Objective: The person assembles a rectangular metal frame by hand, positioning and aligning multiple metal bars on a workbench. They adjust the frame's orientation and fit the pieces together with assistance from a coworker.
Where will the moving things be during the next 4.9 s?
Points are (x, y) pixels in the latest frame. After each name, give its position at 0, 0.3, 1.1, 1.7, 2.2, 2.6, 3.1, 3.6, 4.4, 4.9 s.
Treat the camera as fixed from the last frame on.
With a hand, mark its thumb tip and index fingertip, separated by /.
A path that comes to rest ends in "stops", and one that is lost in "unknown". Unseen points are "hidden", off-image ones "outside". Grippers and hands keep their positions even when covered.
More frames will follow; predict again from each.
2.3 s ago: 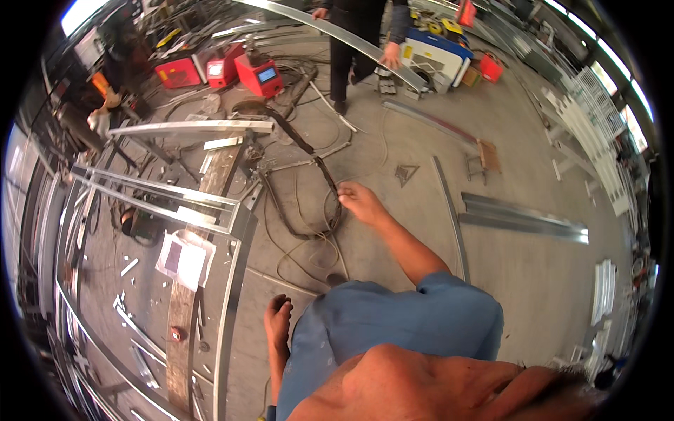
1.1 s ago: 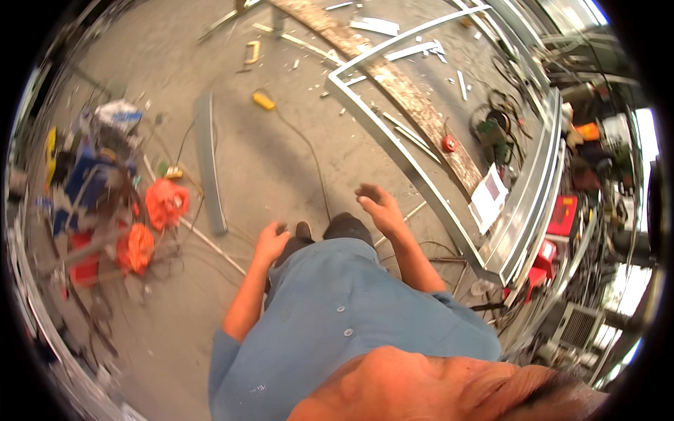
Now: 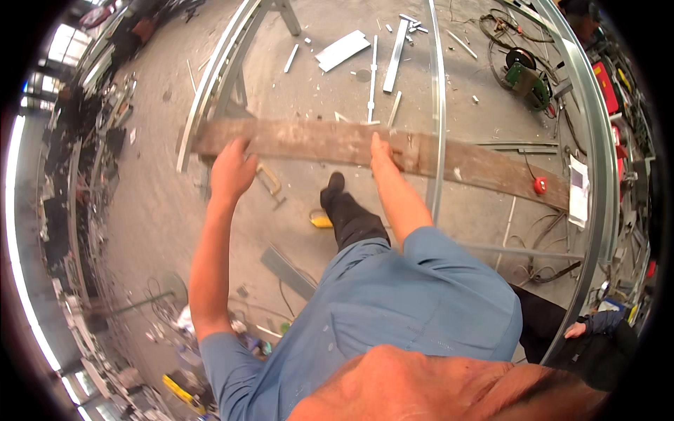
long silver metal bar: (597, 132) (597, 132) (597, 132) (499, 120) (484, 115) (472, 68) (431, 31) (423, 7) outside outside
left hand: (251, 155)/(247, 140) (238, 53)/(238, 45) (217, 43)/(218, 39) (231, 62)/(219, 57) (228, 62)/(215, 58) (228, 54)/(218, 48) outside outside outside outside
right hand: (375, 135)/(404, 157) (368, 136)/(405, 166) (366, 149)/(402, 167) (419, 164)/(448, 186) (433, 61)/(464, 53) (453, 77)/(475, 82) (442, 75)/(447, 79) (432, 26)/(437, 29) outside outside

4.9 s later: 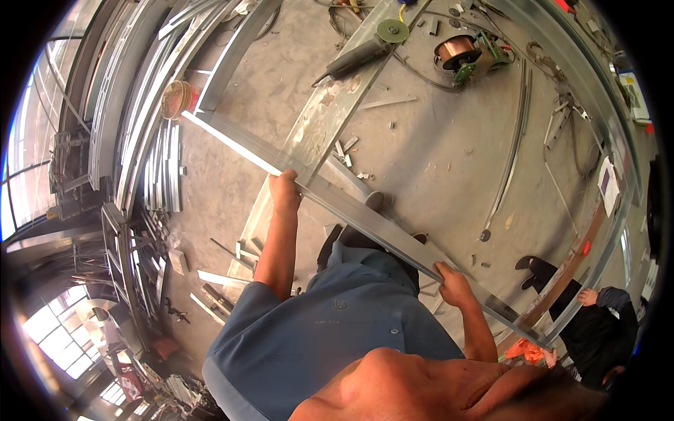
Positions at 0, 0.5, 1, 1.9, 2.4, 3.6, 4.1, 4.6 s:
long silver metal bar: (356, 218) (345, 216) (401, 256) (386, 256) (379, 252) (418, 271) (419, 265) (398, 260)
left hand: (295, 173)/(288, 158) (276, 167)/(275, 156) (261, 173)/(260, 164) (256, 156)/(258, 148) (255, 162)/(257, 157) (269, 176)/(270, 166) (281, 180)/(278, 167) (265, 165)/(262, 159)
right hand: (444, 285)/(438, 264) (430, 280)/(426, 258) (473, 306)/(490, 288) (504, 326)/(502, 317) (507, 321)/(507, 317) (501, 319)/(502, 316) stops

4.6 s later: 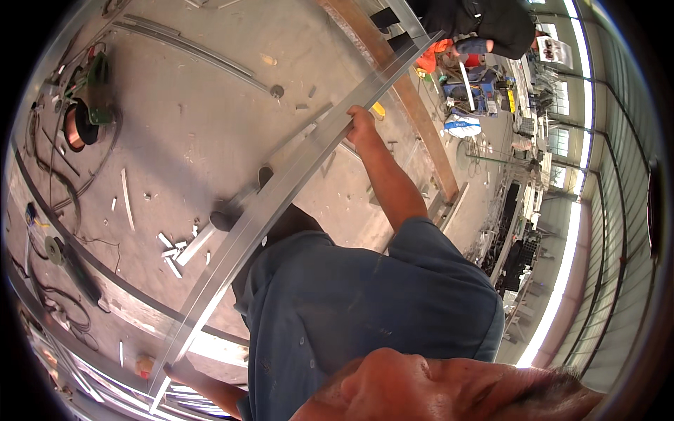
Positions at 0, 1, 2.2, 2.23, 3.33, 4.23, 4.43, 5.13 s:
long silver metal bar: (263, 216) (271, 194) (261, 188) (261, 186) (253, 196) stops
left hand: (169, 353)/(166, 352) (173, 334)/(171, 338) (158, 334)/(160, 333) (159, 334)/(161, 334) (166, 320)/(160, 330) (158, 333)/(163, 332) (163, 327)/(162, 331) (159, 326)/(159, 325)
right hand: (347, 109)/(345, 106) (338, 104)/(335, 104) (333, 101)/(328, 106) stops

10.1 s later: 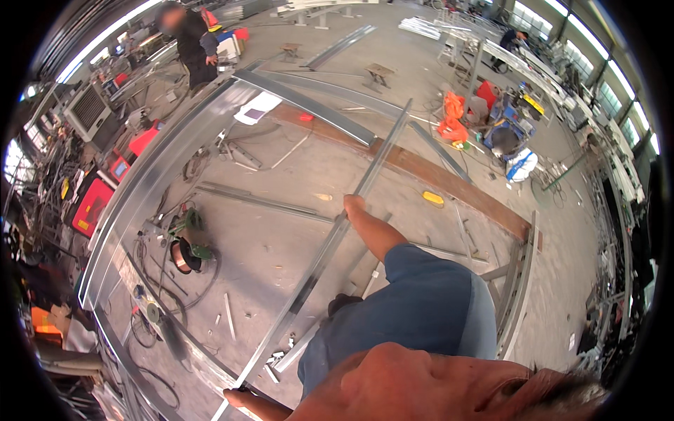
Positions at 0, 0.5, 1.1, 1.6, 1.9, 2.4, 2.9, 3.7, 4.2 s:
long silver metal bar: (302, 289) (299, 295) (292, 309) (291, 312) (291, 312) (293, 306) (297, 299) (292, 308) (292, 311)

